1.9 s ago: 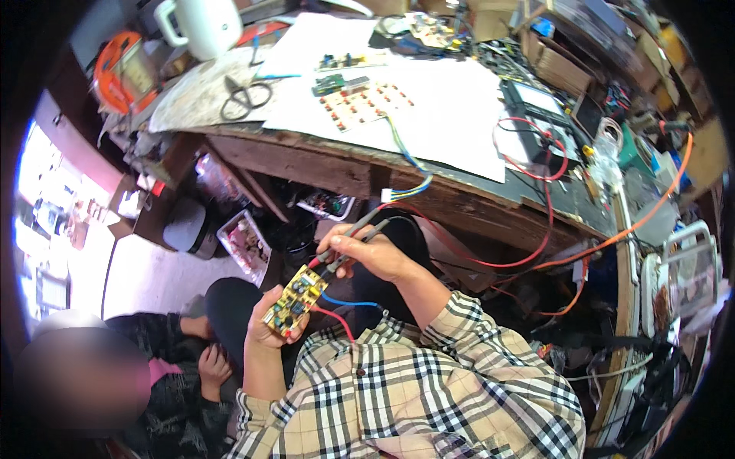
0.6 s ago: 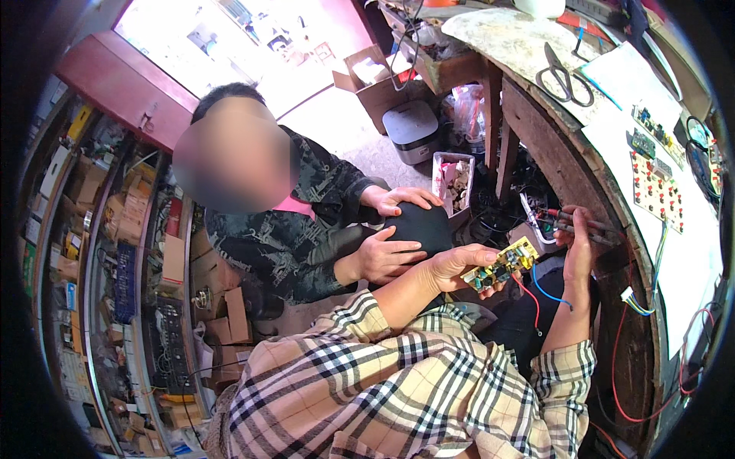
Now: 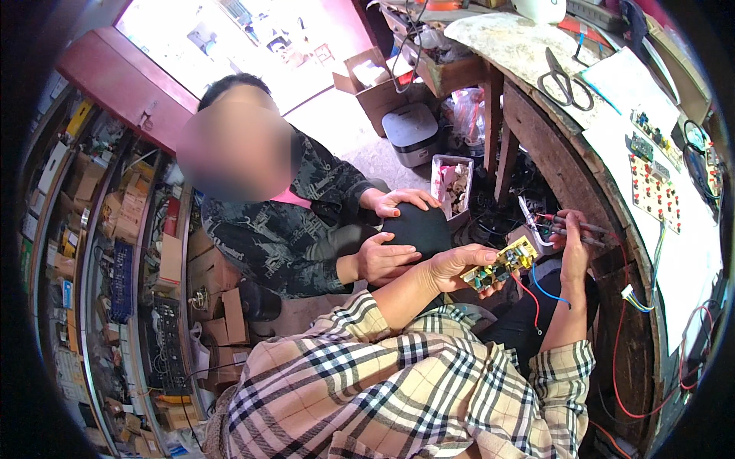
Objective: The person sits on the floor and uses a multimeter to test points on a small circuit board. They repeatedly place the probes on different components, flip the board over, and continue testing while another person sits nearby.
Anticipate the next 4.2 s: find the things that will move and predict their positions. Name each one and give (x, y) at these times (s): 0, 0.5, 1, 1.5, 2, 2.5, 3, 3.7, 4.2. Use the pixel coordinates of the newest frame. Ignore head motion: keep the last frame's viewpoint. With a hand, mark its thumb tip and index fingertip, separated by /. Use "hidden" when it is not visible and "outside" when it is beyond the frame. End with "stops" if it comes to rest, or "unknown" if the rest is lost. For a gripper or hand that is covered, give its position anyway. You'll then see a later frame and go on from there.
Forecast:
small yellow and green circuit board with red and blue wires: (501, 265) (501, 249) (496, 235) (487, 237) (492, 244) (487, 241) (484, 241) (483, 233) (486, 240)
pair of red and black multimeter probes: (574, 229) (573, 230) (572, 230) (559, 221) (551, 229) (550, 230) (547, 234) (557, 233) (538, 240)
left hand: (491, 254)/(513, 268) (490, 235)/(515, 250) (478, 216)/(511, 240) (472, 219)/(499, 239) (479, 224)/(503, 245) (476, 224)/(497, 244) (474, 222)/(487, 245) (481, 231)/(481, 243) (488, 240)/(488, 245)
right hand: (573, 212)/(560, 213) (571, 212)/(559, 215) (571, 213)/(560, 215) (576, 214)/(561, 210) (559, 217)/(547, 215) (555, 218)/(541, 214) (540, 222)/(530, 221) (551, 219)/(540, 218) (529, 226)/(522, 226)

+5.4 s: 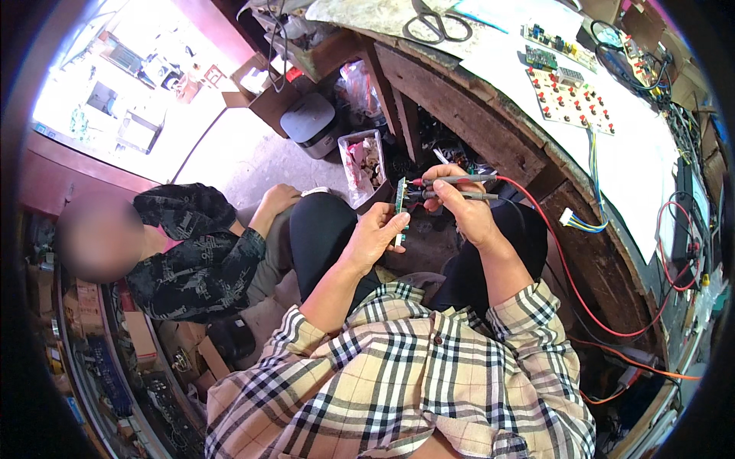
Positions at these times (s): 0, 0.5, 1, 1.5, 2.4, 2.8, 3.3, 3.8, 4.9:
pair of red and black multimeter probes: (454, 187) (455, 187) (455, 190) (458, 190) (456, 193) (457, 190) (454, 186) (453, 189) (468, 183)
left hand: (406, 213)/(403, 212) (403, 214)/(404, 216) (406, 214)/(406, 215) (407, 214)/(405, 214) (409, 218)/(403, 213) (411, 219)/(398, 214) (397, 218)/(387, 213) (395, 213)/(386, 210) (398, 221)/(379, 194)
right hand: (437, 182)/(428, 178) (446, 171)/(433, 181) (438, 179)/(430, 183) (443, 177)/(434, 183) (438, 179)/(432, 188) (439, 178)/(430, 186) (431, 178)/(426, 188) (432, 179)/(429, 187) (460, 167)/(445, 172)

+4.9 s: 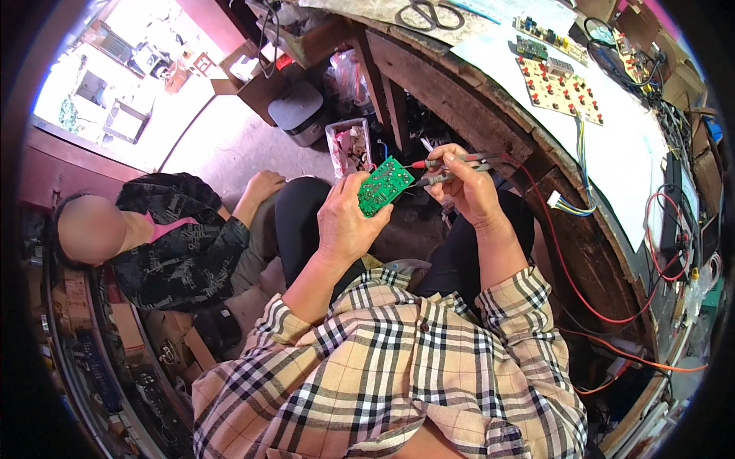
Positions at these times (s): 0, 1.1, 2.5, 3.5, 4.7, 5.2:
small yellow and green circuit board with red and blue wires: (384, 187) (377, 185) (392, 191) (402, 208) (388, 201) (385, 202)
pair of red and black multimeter probes: (457, 169) (439, 164) (460, 166) (658, 90) (626, 114) (626, 114)
left hand: (385, 206)/(367, 178) (386, 204)/(363, 188) (396, 211)/(379, 187) (402, 214)/(400, 213) (383, 198)/(401, 200) (376, 189)/(399, 203)
right hand: (449, 153)/(433, 158) (438, 149)/(423, 157) (440, 156)/(433, 156) (666, 87)/(654, 77) unknown

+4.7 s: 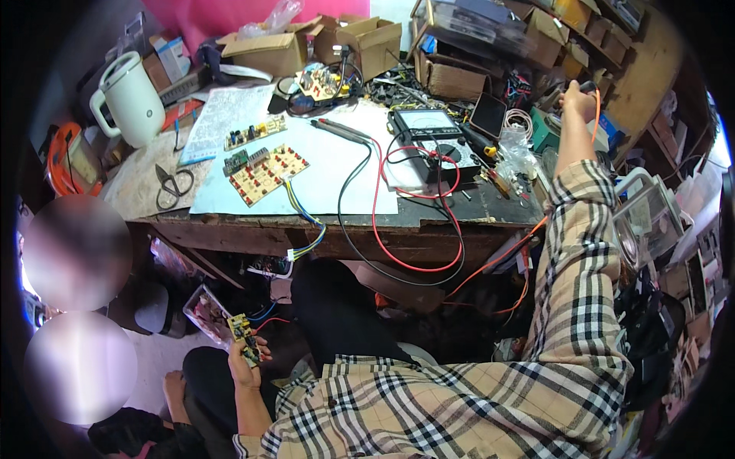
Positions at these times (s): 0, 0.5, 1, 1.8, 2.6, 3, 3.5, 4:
small yellow and green circuit board with red and blue wires: (245, 340) (241, 342) (233, 340) (220, 307) (263, 159) (268, 156) (266, 144) (266, 144)
red and gray soldering iron with orange cord: (573, 92) (582, 50) (548, 78) (325, 261) (327, 109) stops
left hand: (240, 340)/(253, 331) (228, 338)/(250, 335) (210, 333)/(242, 324) (193, 298)/(233, 289) (241, 140)/(274, 142) (246, 143)/(276, 147) (259, 143)/(261, 139) (273, 146)/(260, 139)
right hand: (572, 82)/(573, 96) (583, 43)/(582, 59) (487, 194)/(442, 161) (390, 283)/(369, 264) (383, 123)/(365, 115) (382, 127)/(363, 118) (382, 129)/(364, 121) (377, 131)/(361, 125)

